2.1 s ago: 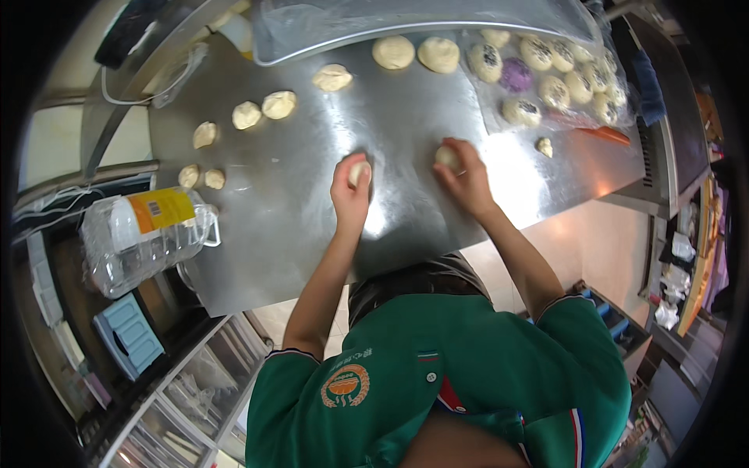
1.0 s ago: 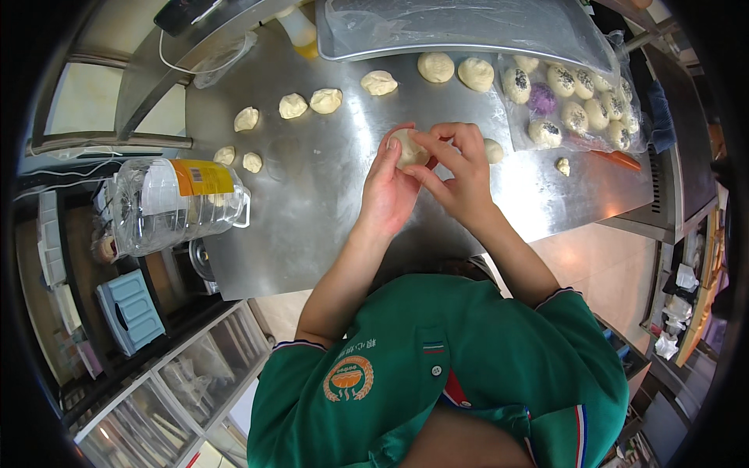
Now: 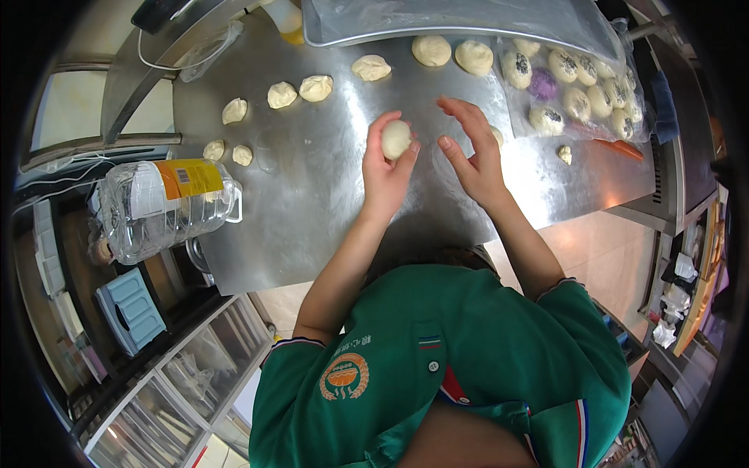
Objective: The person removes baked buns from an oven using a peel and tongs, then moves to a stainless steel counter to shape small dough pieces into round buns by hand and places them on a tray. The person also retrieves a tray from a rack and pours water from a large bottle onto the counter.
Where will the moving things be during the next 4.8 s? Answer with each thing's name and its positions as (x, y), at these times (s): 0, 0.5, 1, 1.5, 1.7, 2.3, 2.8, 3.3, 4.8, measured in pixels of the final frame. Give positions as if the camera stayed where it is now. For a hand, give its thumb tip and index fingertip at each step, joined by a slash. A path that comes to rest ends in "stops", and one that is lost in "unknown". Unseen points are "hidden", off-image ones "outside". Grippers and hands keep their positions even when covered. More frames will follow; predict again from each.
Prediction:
pale dough ball: (396, 139) (406, 152) outside stops
pale dough ball: (496, 137) (496, 137) (496, 137) (472, 127) (429, 126) (415, 140) (422, 142) (416, 148) outside
pale dough piece: (371, 68) (371, 68) (371, 68) (371, 68) (371, 68) (371, 68) (371, 68) (371, 68) (453, 174)
pale dough piece: (315, 88) (315, 88) (315, 88) (315, 88) (315, 88) (315, 88) (315, 88) (322, 88) (353, 219)
left hand: (404, 149)/(402, 123) (363, 74)/(353, 47) outside (315, 61)/(290, 38) (393, 114)/(423, 106) (390, 123)/(418, 110) (410, 130)/(422, 115) (339, 85)/(318, 67) (364, 220)/(350, 195)
right hand: (435, 140)/(437, 110) (409, 160)/(395, 141) (453, 15)/outside (464, 136)/(467, 117) (436, 132)/(441, 109) (420, 150)/(422, 134) (433, 151)/(439, 127) (415, 158)/(406, 131) (443, 179)/(434, 152)

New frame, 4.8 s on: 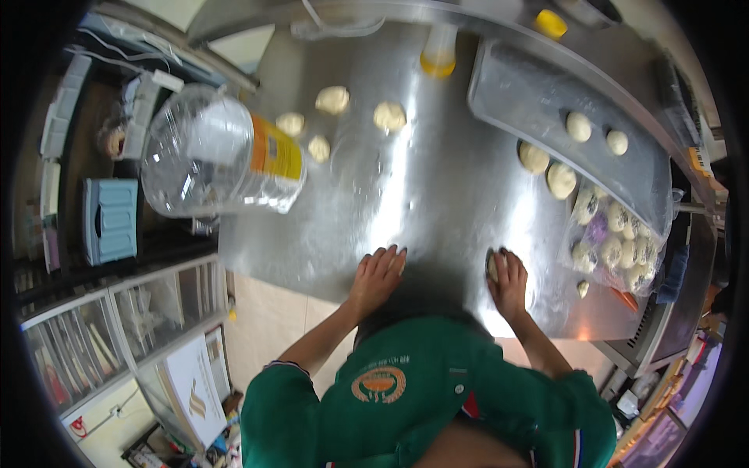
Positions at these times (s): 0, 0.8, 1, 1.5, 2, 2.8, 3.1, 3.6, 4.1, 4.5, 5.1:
pale dough piece: (496, 268) (475, 245) (502, 242) (504, 214) (497, 206) (505, 233) (495, 273) (504, 260) (511, 234) (515, 247) (504, 213)
pale dough piece: (392, 264) (419, 237) (405, 223) (425, 200) (430, 189) (415, 211) (414, 252) (414, 240) (427, 214) (418, 219) (451, 200)
left hand: (403, 270)/(406, 246) (432, 243)/(434, 228) (422, 230)/(420, 212) (436, 207)/(436, 189) (447, 211)/(446, 188) (433, 217)/(429, 195) (431, 252)/(432, 232) (430, 236)/(430, 225) (446, 217)/(443, 195) (437, 222)/(432, 200) (466, 213)/(465, 192)
right hand: (486, 268)/(493, 245) (466, 249)/(471, 235) (491, 241)/(499, 226) (493, 217)/(504, 201) (486, 213)/(496, 197) (493, 232)/(506, 220) (484, 266)/(491, 252) (493, 257)/(507, 243) (500, 230)/(514, 218) (504, 242)/(520, 230) (493, 213)/(505, 199)

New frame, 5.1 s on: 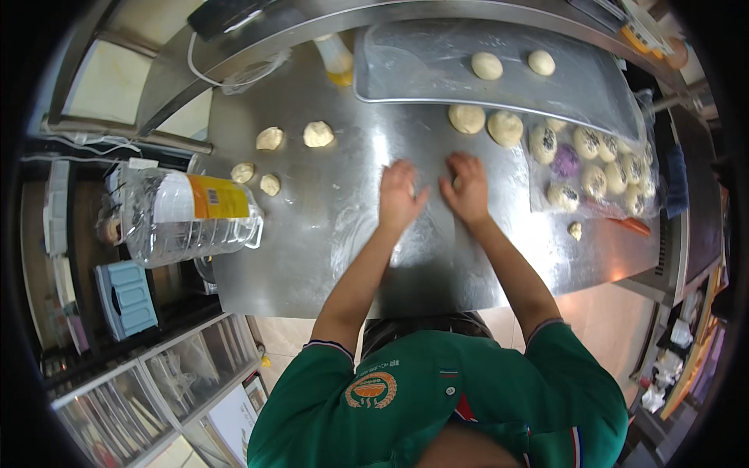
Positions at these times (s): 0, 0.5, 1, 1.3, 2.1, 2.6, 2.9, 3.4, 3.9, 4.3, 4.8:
pale dough piece: (460, 184) (455, 202) (459, 228) (462, 179) (477, 191) (468, 180) (480, 210) (484, 201) (477, 181) (486, 194) (468, 185)
pale dough piece: (405, 190) (407, 203) (405, 229) (401, 184) (391, 198) (397, 186) (387, 219) (387, 202) (388, 185) (380, 197) (388, 184)
left hand: (421, 197)/(412, 177) (421, 209)/(415, 192) (420, 228)/(415, 209) (419, 192)/(406, 172) (410, 204)/(400, 188) (415, 195)/(405, 179) (401, 217)/(392, 202) (404, 196)/(392, 183) (409, 190)/(397, 174) (399, 197)/(385, 181) (406, 191)/(396, 175)
right hand: (448, 188)/(452, 169) (449, 210)/(451, 192) (450, 231)/(452, 212) (452, 186)/(457, 171) (460, 194)/(468, 177) (451, 188)/(461, 171) (470, 213)/(478, 193) (469, 199)/(483, 182) (459, 188)/(471, 166) (471, 194)/(482, 178) (454, 191)/(462, 173)

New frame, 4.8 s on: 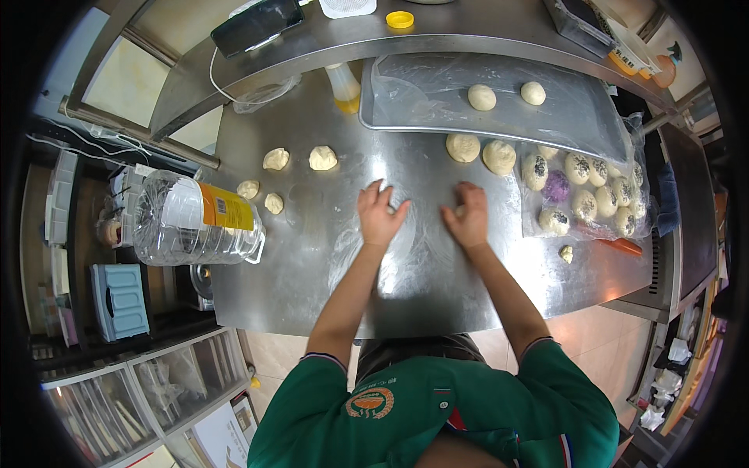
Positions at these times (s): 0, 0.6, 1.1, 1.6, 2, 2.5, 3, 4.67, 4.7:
pale dough piece: (462, 212) (452, 257) (470, 247) (477, 224) (472, 231) (466, 219) (469, 212) (461, 221) (461, 221)
pale dough piece: (386, 209) (399, 255) (381, 252) (377, 232) (378, 234) (382, 227) (393, 221) (403, 250) (405, 248)
left hand: (403, 216)/(394, 201) (411, 249)/(408, 233) (402, 247)/(393, 232) (398, 232)/(384, 214) (398, 233)/(385, 214) (401, 229)/(386, 211) (382, 218)/(390, 205) (410, 252)/(416, 223) (406, 252)/(409, 222)
right hand: (449, 217)/(457, 200) (443, 253)/(446, 236) (457, 244)/(465, 223) (463, 223)/(473, 206) (461, 226)/(472, 209) (450, 224)/(464, 204) (464, 226)/(470, 201) (429, 245)/(428, 216) (423, 248)/(421, 219)

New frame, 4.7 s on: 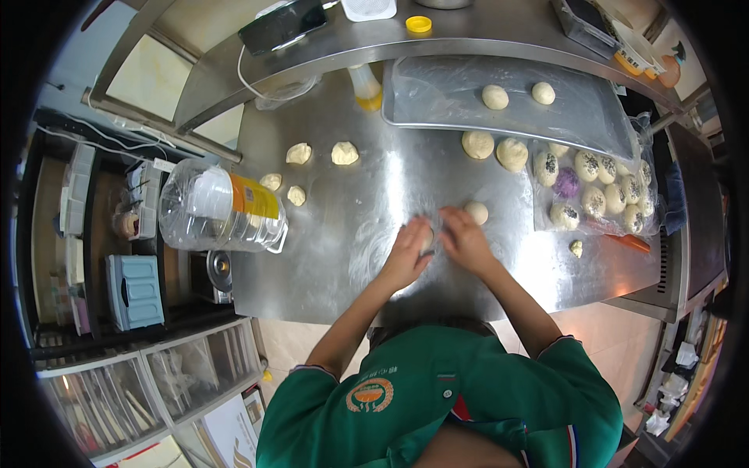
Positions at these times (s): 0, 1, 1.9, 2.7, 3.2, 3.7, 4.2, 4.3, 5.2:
pale dough piece: (475, 213) (478, 176) (496, 197) (453, 219) (532, 75) (524, 81) stops
pale dough piece: (423, 239) (577, 101) stops
pale dough piece: (344, 153) (344, 153) (344, 153) (344, 153) (346, 152) (408, 211) (413, 212) (408, 210) (485, 213)
pale dough piece: (298, 153) (298, 153) (298, 153) (298, 153) (298, 153) (298, 153) (331, 181) (327, 201) (403, 218)
left hand: (424, 242)/(427, 213) (465, 171)/(477, 167) (473, 185)/(491, 174) (407, 192)/(396, 163) (353, 153)/(345, 140) (319, 178)/(301, 165) (328, 189)/(320, 173) (329, 206)/(320, 192) (414, 222)/(405, 193)
right hand: (440, 239)/(438, 211) (537, 152)/(541, 139) (492, 216)/(502, 202) (459, 230)/(452, 206) (531, 83)/(535, 63) (415, 221)/(404, 196) (418, 223)/(408, 203) (409, 218)/(401, 199) (478, 216)/(490, 188)

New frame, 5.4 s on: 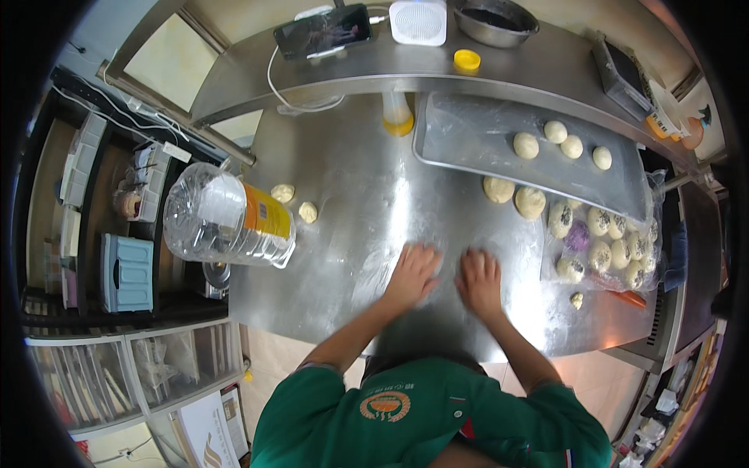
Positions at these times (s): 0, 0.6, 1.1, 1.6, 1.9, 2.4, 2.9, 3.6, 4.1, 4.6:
pale dough piece: (475, 271) (481, 307) (489, 308) (496, 305) (478, 263) (477, 276) (481, 287) (507, 268) (504, 261) (505, 254)
pale dough piece: (423, 267) (406, 294) (412, 299) (415, 296) (449, 261) (443, 271) (436, 280) (432, 263) (438, 253) (445, 247)
left hand: (433, 280)/(436, 254) (416, 292)/(419, 275) (427, 300)/(428, 285) (427, 299)/(427, 284) (457, 271)/(457, 257) (451, 282)/(452, 267) (446, 288)/(450, 272) (441, 264)/(438, 245) (450, 259)/(447, 239) (457, 256)/(453, 235)
right hand: (466, 277)/(471, 256) (476, 306)/(480, 286) (479, 310)/(484, 294) (489, 306)/(494, 292) (472, 270)/(476, 255) (473, 278)/(477, 265) (475, 287)/(479, 275) (497, 267)/(506, 254) (493, 261)/(504, 249) (491, 256)/(502, 244)

